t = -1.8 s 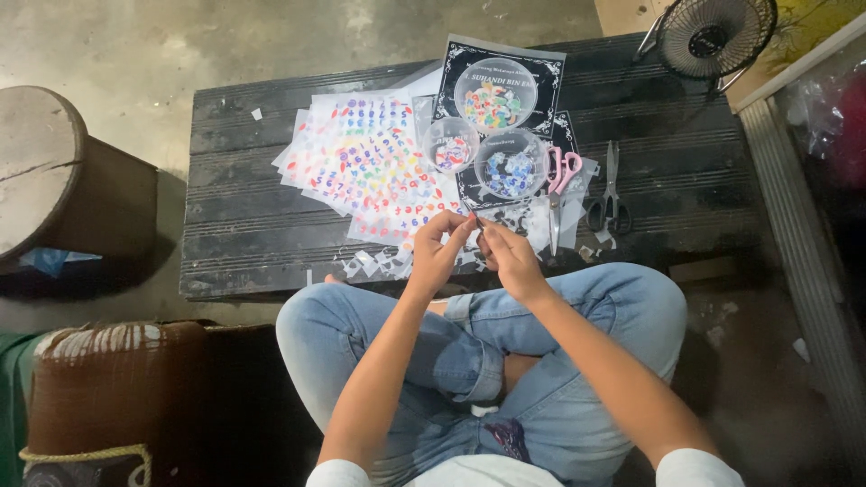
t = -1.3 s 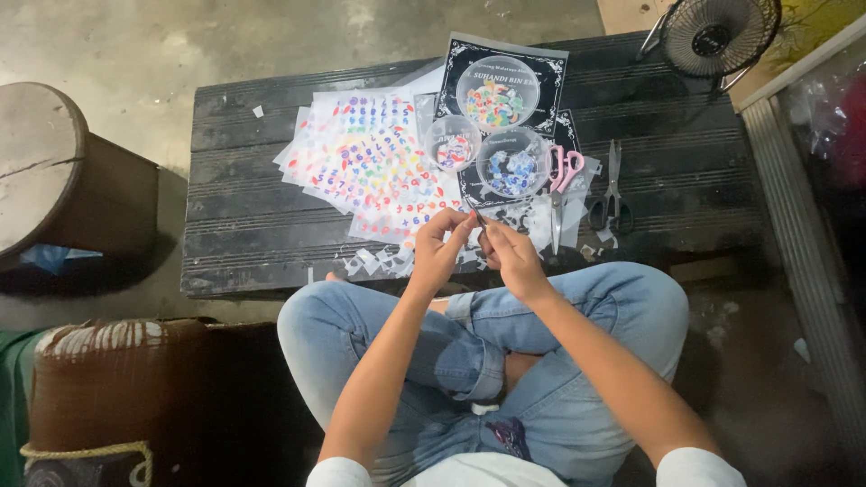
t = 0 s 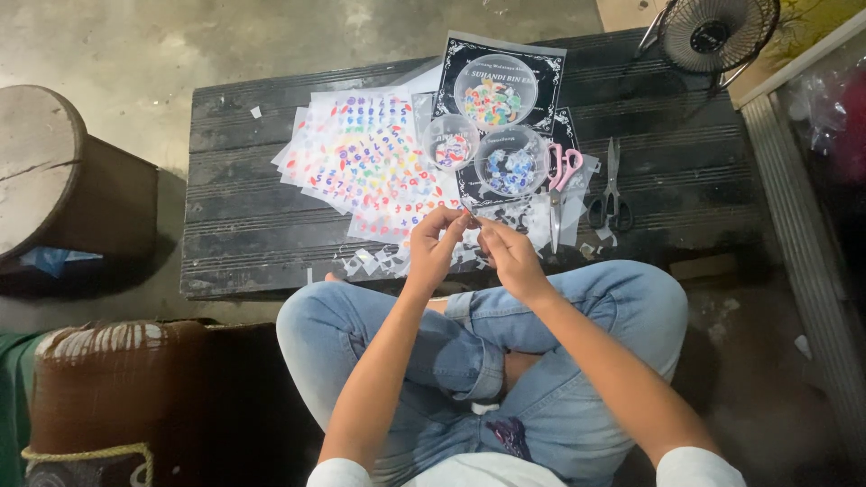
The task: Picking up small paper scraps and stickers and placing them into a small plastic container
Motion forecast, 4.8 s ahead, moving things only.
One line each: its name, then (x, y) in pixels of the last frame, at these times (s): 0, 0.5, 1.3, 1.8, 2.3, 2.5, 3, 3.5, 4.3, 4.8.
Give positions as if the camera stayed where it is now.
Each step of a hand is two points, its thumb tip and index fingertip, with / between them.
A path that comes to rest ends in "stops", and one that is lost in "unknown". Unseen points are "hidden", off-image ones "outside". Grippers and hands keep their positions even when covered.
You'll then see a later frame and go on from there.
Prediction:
small dark metal snips: (478, 221) (477, 221) (477, 222) (482, 217) (485, 216) (486, 216) (501, 215) (501, 219) (478, 213) (477, 215)
tiny sticker piece: (468, 212) (468, 213) (466, 212) (467, 212) (458, 209) (458, 211) (484, 225) (482, 217) (461, 208) (462, 209)
left hand: (470, 216)/(475, 222) (472, 218)/(473, 223) (471, 216)/(474, 222) (466, 216)/(469, 220) (455, 212)/(463, 225) (455, 214)/(461, 230) (479, 231)/(480, 240) (474, 219)/(480, 229) (460, 210)/(459, 215) (464, 211)/(461, 219)
right hand: (485, 227)/(467, 229) (487, 225)/(480, 251) (487, 229)/(471, 233) (493, 225)/(477, 239) (498, 219)/(478, 222) (493, 211)/(490, 246) (490, 222)/(490, 233) (489, 227)/(486, 230) (488, 217)/(478, 235) (485, 219)/(477, 237)

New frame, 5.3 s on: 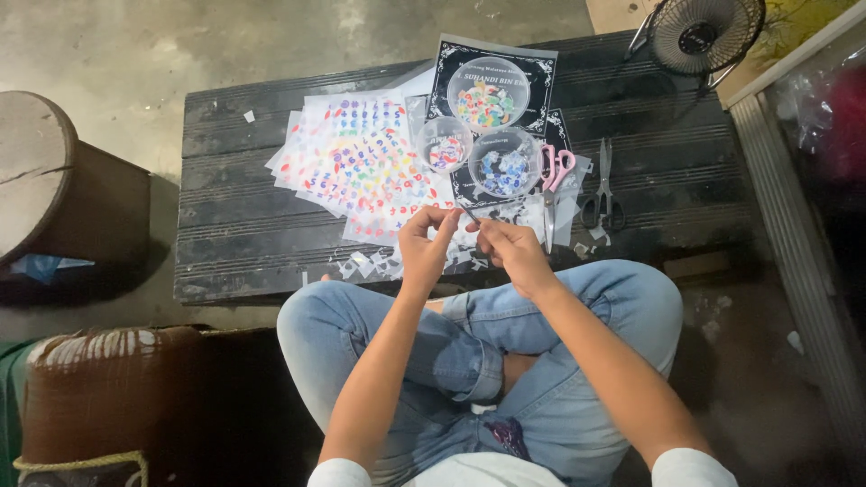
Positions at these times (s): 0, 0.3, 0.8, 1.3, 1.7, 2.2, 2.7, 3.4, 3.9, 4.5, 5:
small dark metal snips: (472, 215) (471, 216) (471, 217) (472, 217) (472, 217) (472, 216) (472, 216) (483, 213) (498, 212) (490, 212) (497, 216)
tiny sticker piece: (457, 210) (458, 210) (459, 210) (460, 210) (460, 210) (460, 210) (460, 210) (468, 217) (482, 222) stops
left hand: (458, 214)/(456, 221) (458, 213)/(457, 221) (459, 213)/(456, 223) (460, 214)/(457, 223) (460, 213)/(457, 222) (459, 213)/(456, 222) (459, 213)/(456, 222) (465, 218)/(465, 221) (480, 228)/(481, 229) stops
right hand: (480, 215)/(478, 245) (482, 218)/(477, 241) (483, 222)/(471, 235) (482, 225)/(470, 226) (482, 224)/(470, 225) (482, 222)/(471, 233) (483, 224)/(473, 231) (491, 217)/(481, 233) stops

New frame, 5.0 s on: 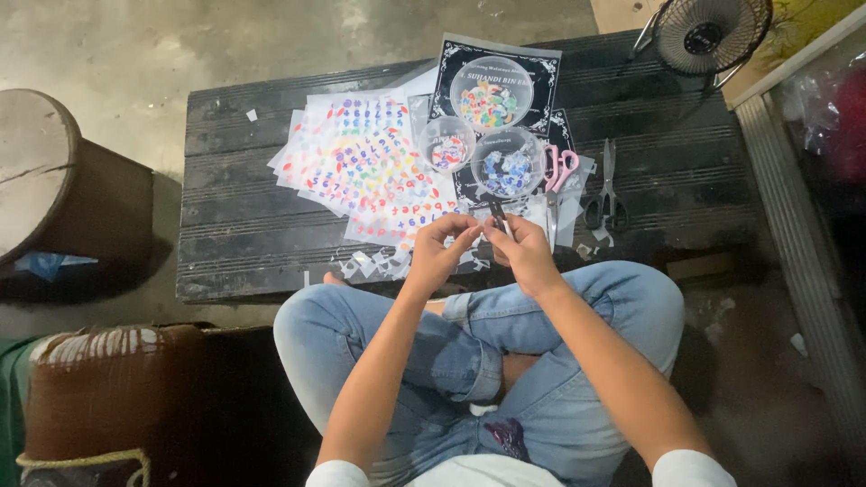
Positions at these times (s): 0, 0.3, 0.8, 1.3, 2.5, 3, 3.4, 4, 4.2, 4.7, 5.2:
small dark metal snips: (499, 216) (485, 215) (480, 225) stops
tiny sticker piece: (482, 223) (465, 217) stops
left hand: (482, 229)/(480, 228) (463, 219)/(463, 220) stops
right hand: (484, 226)/(487, 230) (488, 214)/(480, 235) (486, 227)/(476, 222) (486, 224)/(474, 232) (486, 223)/(480, 246) (483, 224)/(484, 250) (486, 225)/(484, 246) (483, 225)/(486, 250) (487, 226)/(489, 249) (489, 226)/(480, 237) (489, 227)/(480, 234)

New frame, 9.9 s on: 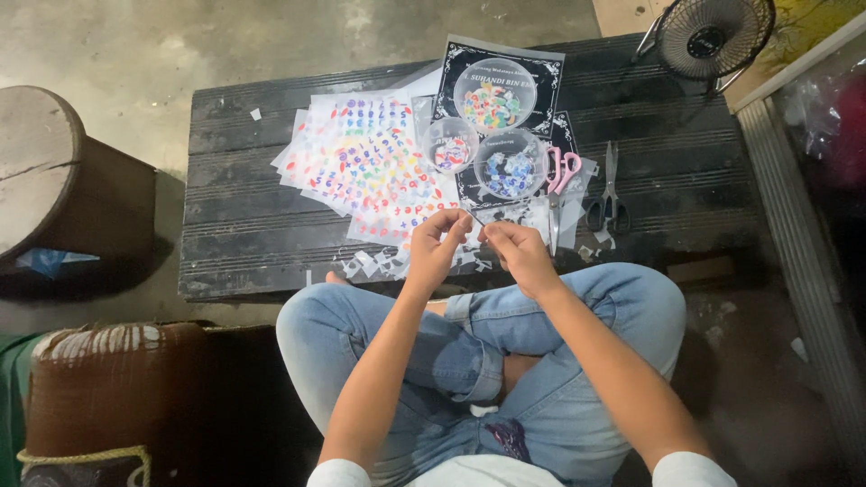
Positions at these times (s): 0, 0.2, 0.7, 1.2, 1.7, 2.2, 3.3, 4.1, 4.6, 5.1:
small dark metal snips: (479, 221) (485, 219) (503, 216) (499, 219) (507, 216) (507, 218) (493, 137) (549, 195) (542, 195) (536, 198)
tiny sticker piece: (470, 214) (469, 215) (485, 227) (486, 225) (481, 216) (481, 219) hidden hidden hidden hidden
left hand: (469, 218)/(471, 223) (469, 218)/(471, 223) (484, 238)/(491, 235) (480, 228)/(485, 226) (473, 220)/(477, 214) (474, 221)/(475, 224) (475, 261)/(473, 259) (445, 237)/(444, 234) (415, 228)/(417, 232) (416, 233)/(413, 234)
right hand: (487, 226)/(478, 235) (493, 223)/(483, 234) (493, 222)/(487, 231) (488, 230)/(484, 225) (488, 228)/(489, 218) (488, 226)/(489, 219) (475, 153)/(480, 149) (536, 194)/(538, 197) (527, 199)/(537, 192) (522, 203)/(532, 197)

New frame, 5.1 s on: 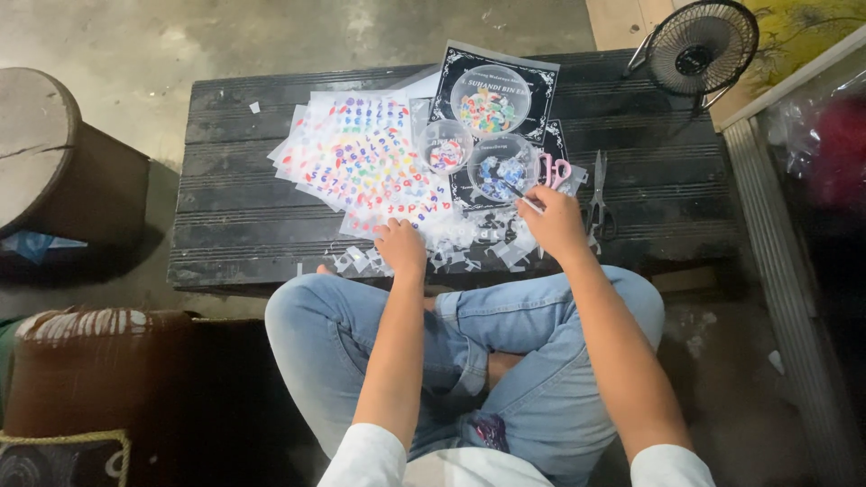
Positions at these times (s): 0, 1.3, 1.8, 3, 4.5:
small dark metal snips: (526, 200) (500, 217) (473, 225) (470, 228) (459, 217)
left hand: (409, 231)/(406, 231) (437, 204)/(426, 220) (462, 210)/(453, 221) (421, 196)/(427, 188) (423, 199)/(427, 197)
right hand: (513, 204)/(522, 199) (486, 216)/(486, 218) (457, 245)/(464, 239) (457, 248)/(465, 244) (472, 230)/(462, 216)

